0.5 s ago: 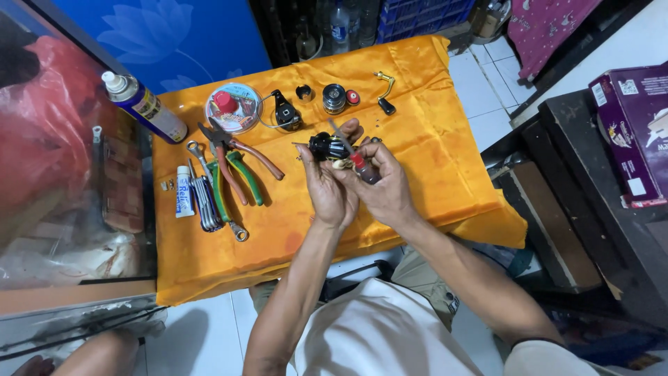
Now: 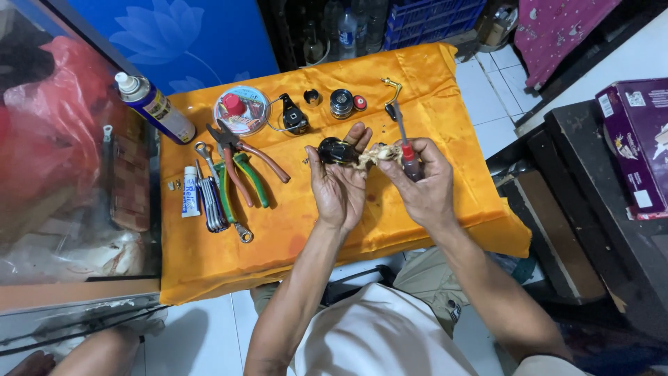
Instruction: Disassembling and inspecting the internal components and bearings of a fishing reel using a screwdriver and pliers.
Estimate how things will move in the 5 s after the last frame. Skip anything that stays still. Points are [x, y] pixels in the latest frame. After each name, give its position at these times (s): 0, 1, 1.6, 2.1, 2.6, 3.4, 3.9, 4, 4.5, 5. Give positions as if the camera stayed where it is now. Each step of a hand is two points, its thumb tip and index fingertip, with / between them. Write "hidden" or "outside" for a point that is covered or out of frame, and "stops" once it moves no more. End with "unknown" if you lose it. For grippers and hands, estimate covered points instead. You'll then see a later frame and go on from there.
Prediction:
black fishing reel body: [337, 151] [337, 182] [311, 190] [305, 192] [304, 190] [321, 169] [326, 169] [327, 167] [335, 167] [336, 172]
red and clear handled screwdriver: [406, 148] [387, 132] [456, 138] [450, 152] [451, 153] [457, 158] stops
crumpled stained rag: [377, 156] [368, 132] [427, 142] [456, 147] [466, 148] stops
left hand: [307, 147]/[342, 140] [308, 155]/[333, 164] [276, 170]/[300, 177] [277, 176]/[294, 176] [283, 173]/[304, 169] [289, 166]/[319, 153] [283, 160]/[341, 164] [286, 160]/[340, 164] [310, 167]/[323, 157] [311, 177]/[323, 163]
right hand: [382, 163]/[397, 150] [377, 136]/[382, 108] [454, 148]/[465, 132] [443, 158]/[466, 133] [452, 161]/[482, 129] [345, 195]/[347, 161] [343, 174]/[338, 150] [348, 171]/[340, 149] [354, 172]/[340, 148] [350, 180]/[337, 150]

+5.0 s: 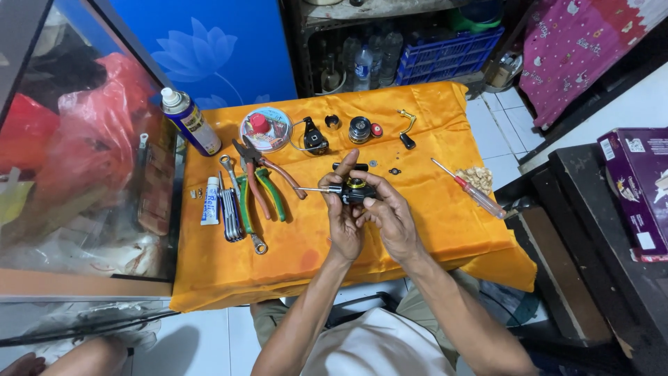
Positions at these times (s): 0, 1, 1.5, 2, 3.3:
left hand: [332, 194]/[343, 183] [339, 199]/[350, 186] [341, 203]/[352, 187] [347, 208]/[358, 173] [352, 187]/[358, 147]
right hand: [367, 200]/[356, 172] [371, 208]/[362, 176] [376, 204]/[366, 171] [375, 215]/[370, 179] [381, 197]/[368, 178]

